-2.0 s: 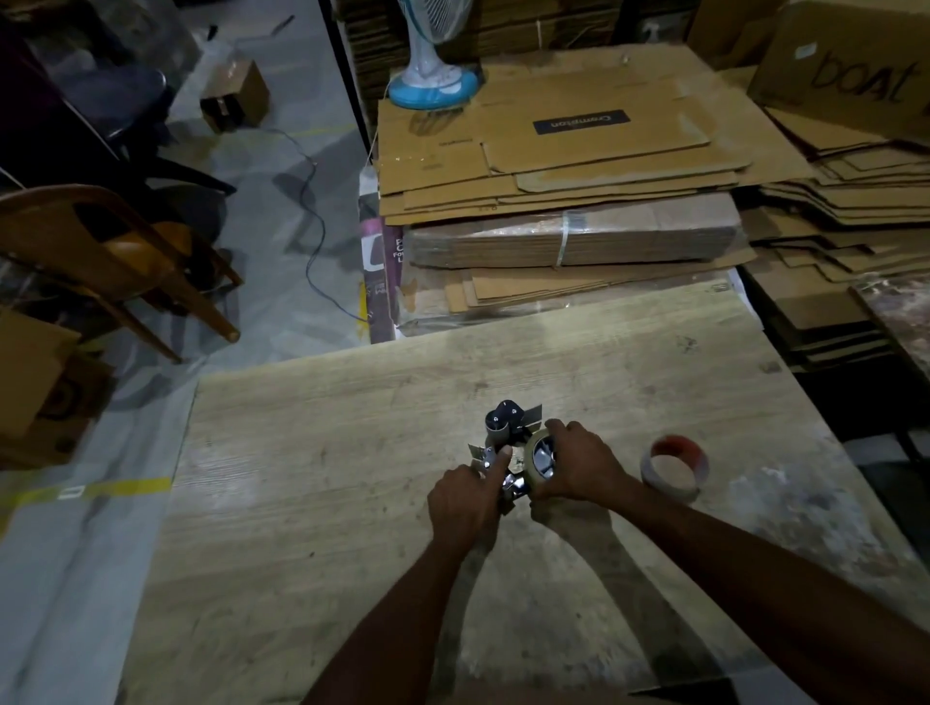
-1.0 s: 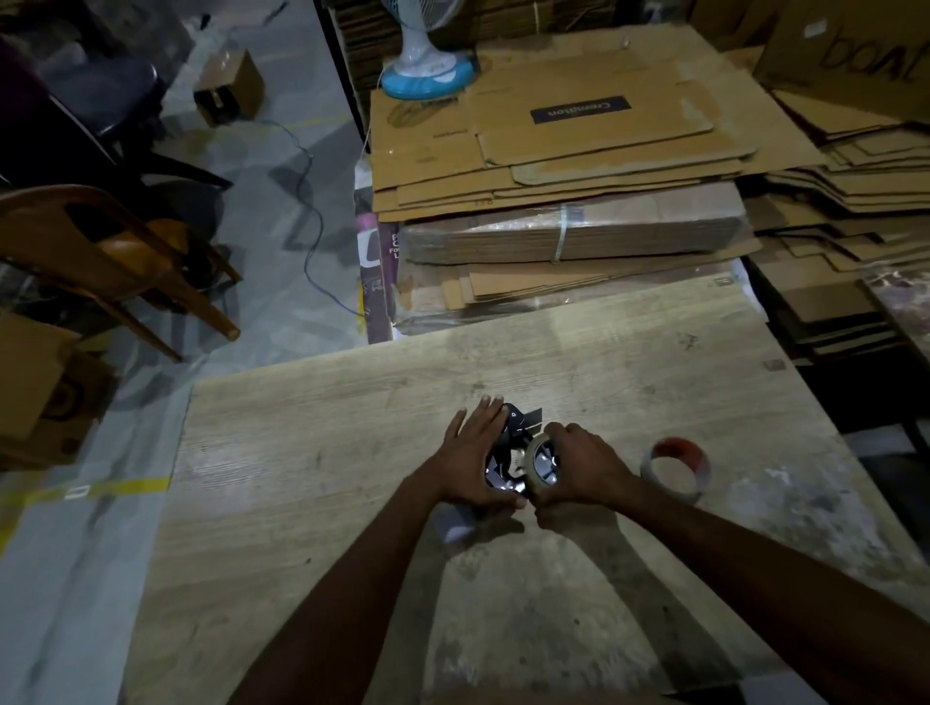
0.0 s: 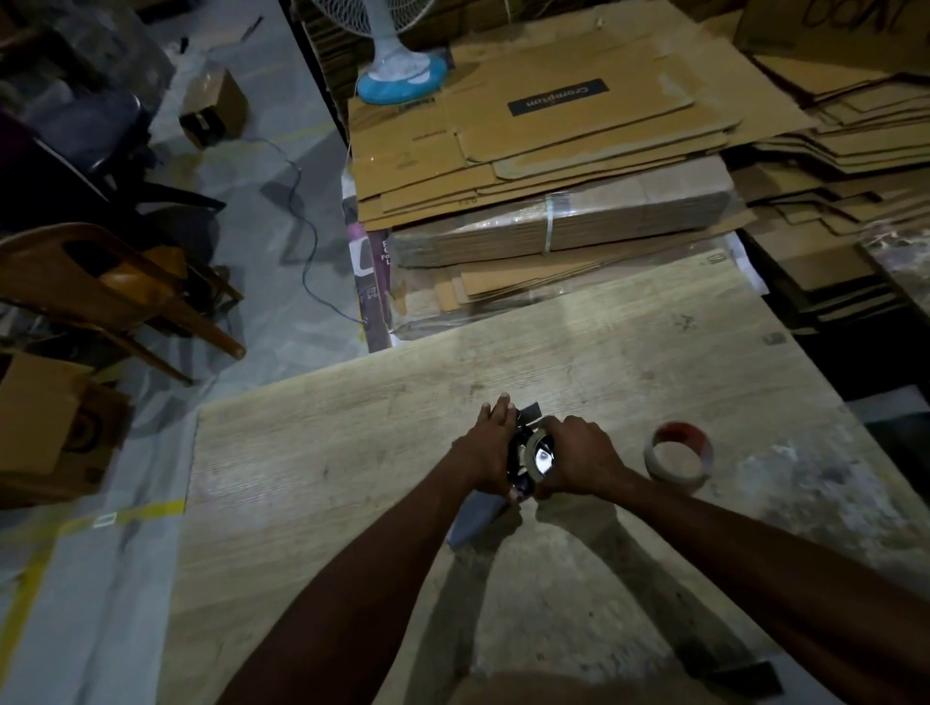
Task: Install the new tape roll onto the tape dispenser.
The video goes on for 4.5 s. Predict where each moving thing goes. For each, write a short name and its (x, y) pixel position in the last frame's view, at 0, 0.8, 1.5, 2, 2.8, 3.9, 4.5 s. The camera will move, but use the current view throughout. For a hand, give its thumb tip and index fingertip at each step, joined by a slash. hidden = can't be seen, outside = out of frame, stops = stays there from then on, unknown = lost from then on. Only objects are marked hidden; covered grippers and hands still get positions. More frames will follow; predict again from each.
tape dispenser gun with grey handle: (519, 468) (500, 462) (510, 458) (517, 448) (517, 443) (494, 437) (503, 451)
roll of clear yellowish tape: (539, 458) (540, 453) (537, 453) (538, 456) (538, 458) (533, 422) (541, 448)
left hand: (517, 502)/(508, 401) (508, 481)/(460, 455) (519, 426)/(508, 473) (505, 400)/(476, 462) (505, 398)/(468, 450) (447, 405)/(476, 441) (483, 449)/(453, 438)
right hand: (531, 494)/(542, 430) (523, 488)/(538, 425) (523, 489)/(549, 422) (527, 491)/(544, 421) (530, 493)/(539, 426) (533, 453)/(530, 389) (523, 484)/(552, 416)

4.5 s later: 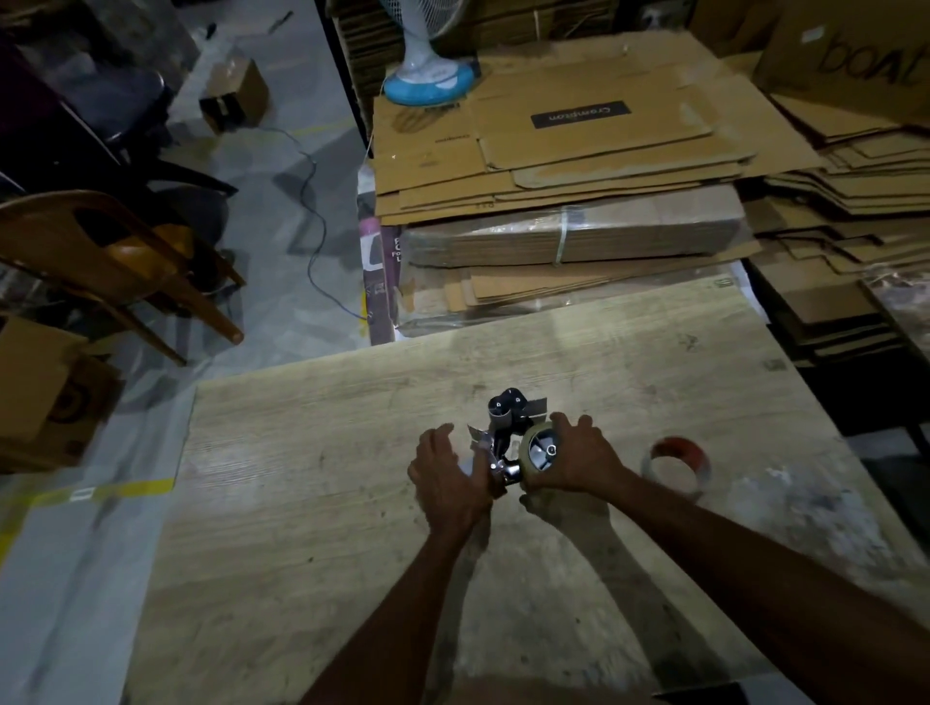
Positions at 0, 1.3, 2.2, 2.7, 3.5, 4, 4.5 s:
tape dispenser gun with grey handle: (503, 451) (485, 418) (467, 411) (473, 406) (476, 430) stops
roll of clear yellowish tape: (541, 451) (507, 448) (490, 446) (502, 432) (503, 443) stops
left hand: (485, 446)/(454, 434) (434, 402)/(431, 405) (420, 403)/(418, 407) (433, 386)/(428, 402) (486, 416)/(445, 462) (474, 407)/(448, 464) (481, 398)/(458, 461)
right hand: (521, 484)/(554, 421) (481, 471)/(523, 425) (484, 480)/(493, 404) (497, 474)/(498, 399) (499, 474)/(505, 417) stops

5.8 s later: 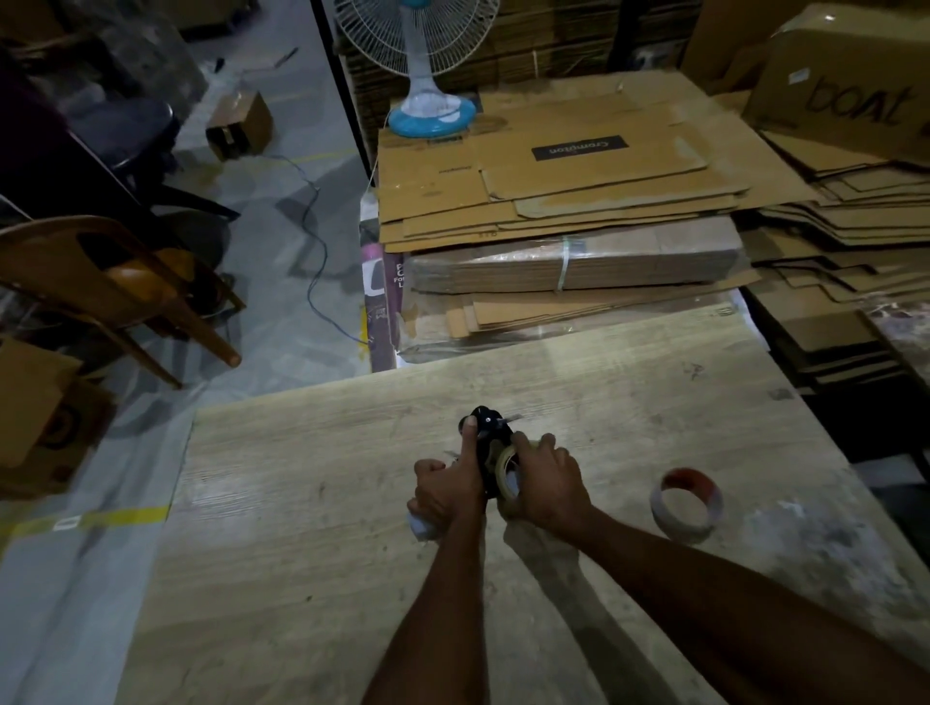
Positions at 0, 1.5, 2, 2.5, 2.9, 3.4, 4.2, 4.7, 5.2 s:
roll of clear yellowish tape: (507, 474) (552, 432) (545, 406) (541, 420) (535, 418) (535, 405) (544, 397) (518, 418) (523, 403)
left hand: (467, 417)/(452, 466) (444, 415)/(413, 442) (489, 402)/(500, 390) (498, 410)/(503, 406) (490, 395)/(495, 414) (489, 385)/(497, 409) (499, 384)/(499, 400) (471, 429)/(473, 434) (492, 425)/(485, 391)
right hand: (500, 507)/(516, 438) (542, 468)/(566, 395) (527, 443)/(569, 363) (529, 447)/(555, 363) (533, 418)/(553, 366) (540, 399)/(544, 370) (552, 385)/(556, 363) (536, 414)/(541, 395) (540, 399)/(548, 390)

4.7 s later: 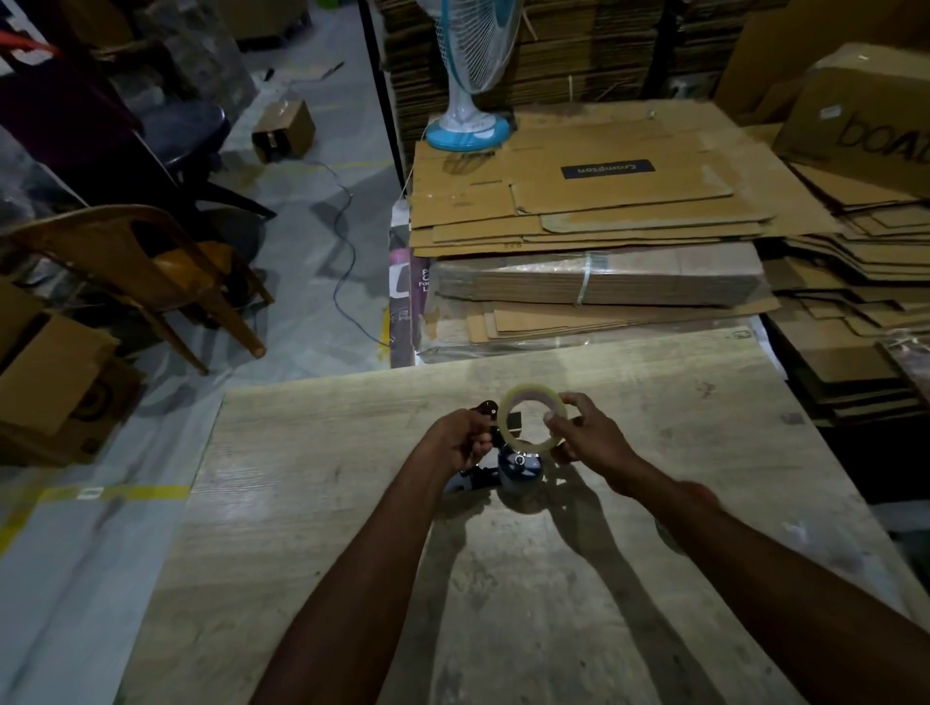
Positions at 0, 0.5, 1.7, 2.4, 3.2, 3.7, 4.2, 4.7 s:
roll of clear yellowish tape: (530, 417) (536, 403) (517, 448) (512, 451) (509, 453) (505, 455) (506, 456) (508, 464)
left hand: (484, 425)/(486, 428) (505, 421)/(500, 390) (482, 427)/(490, 426) (479, 437)/(487, 435) (457, 479)/(486, 395) (455, 482)/(483, 400) stops
right hand: (547, 414)/(554, 398) (553, 400)/(561, 393) (496, 474)/(531, 443) (494, 482)/(535, 419) (500, 491)/(516, 435) (504, 495)/(516, 414) (493, 490)/(515, 428) (505, 499)/(519, 426)

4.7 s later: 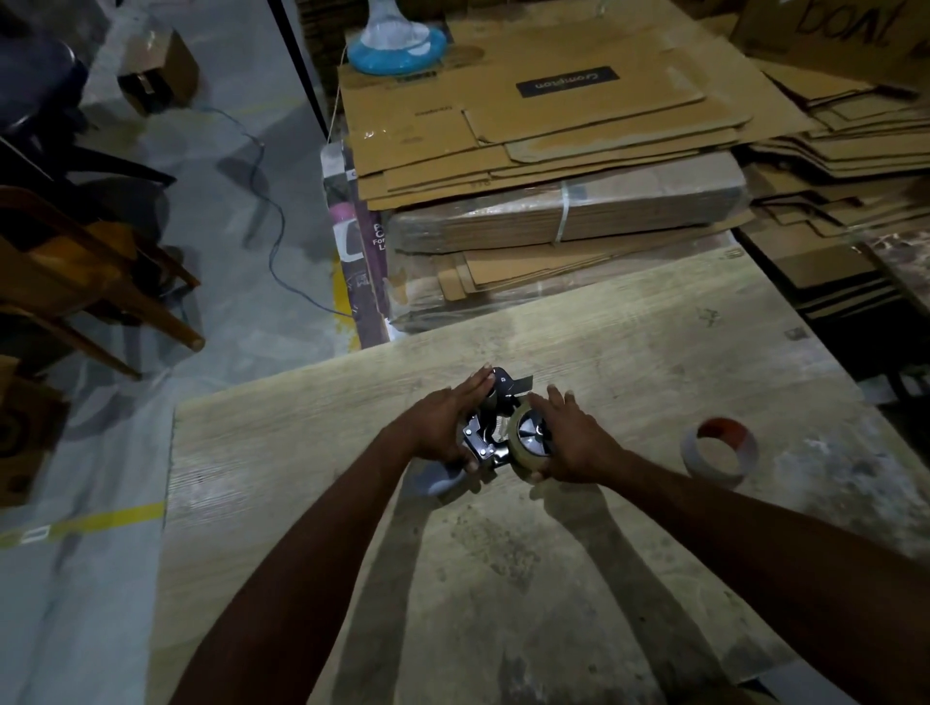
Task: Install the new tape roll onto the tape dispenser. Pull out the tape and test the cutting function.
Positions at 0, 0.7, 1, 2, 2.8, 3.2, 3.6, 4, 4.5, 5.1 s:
tape dispenser gun with grey handle: (487, 438) (517, 456) (529, 460) (543, 456) (554, 449) (561, 445) (560, 448) (563, 443) (574, 433) (600, 418)
roll of clear yellowish tape: (530, 435) (565, 439) (581, 432) (583, 418) (582, 407) (585, 398) (585, 404) (586, 395) (595, 381) (627, 378)
left hand: (469, 468)/(491, 370) (530, 492)/(506, 389) (520, 419)/(512, 395) (545, 435)/(539, 415) (543, 428)/(539, 413) (550, 424)/(547, 423) (547, 430)/(547, 430) (545, 427)/(547, 426) (542, 423)/(551, 415) (538, 410)/(540, 414)
right hand: (534, 473)/(533, 391) (575, 482)/(558, 395) (578, 474)/(602, 394) (575, 440)/(609, 408) (578, 448)/(535, 476) (572, 420)/(544, 464) (578, 436)/(556, 480) (582, 430)/(565, 474) (593, 413)/(569, 461) (632, 394)/(610, 435)

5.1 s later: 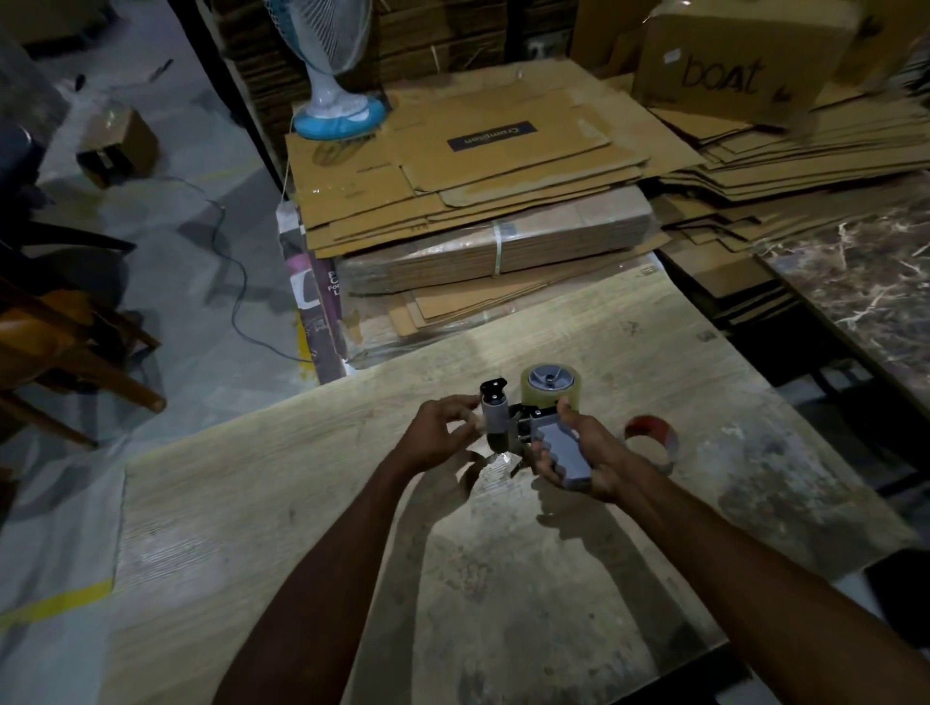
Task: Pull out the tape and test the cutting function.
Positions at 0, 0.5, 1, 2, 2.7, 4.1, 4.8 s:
tape dispenser gun with grey handle: (530, 424) (533, 408) (527, 404) (528, 409) (528, 418) (543, 400) (500, 406)
roll of clear yellowish tape: (551, 385) (550, 379) (547, 382) (538, 388) (537, 368) (537, 338) (488, 350)
left hand: (477, 424)/(479, 427) (486, 413)/(486, 411) (488, 412)/(488, 411) (467, 417)/(467, 413) (444, 421)/(450, 440) (492, 427)/(500, 428) (442, 409)/(445, 414)
right hand: (557, 399)/(541, 439) (534, 396)/(564, 418) (543, 414)/(578, 385) (543, 399)/(556, 422) (550, 399)/(532, 442) (563, 395)/(549, 431) (515, 398)/(518, 447)

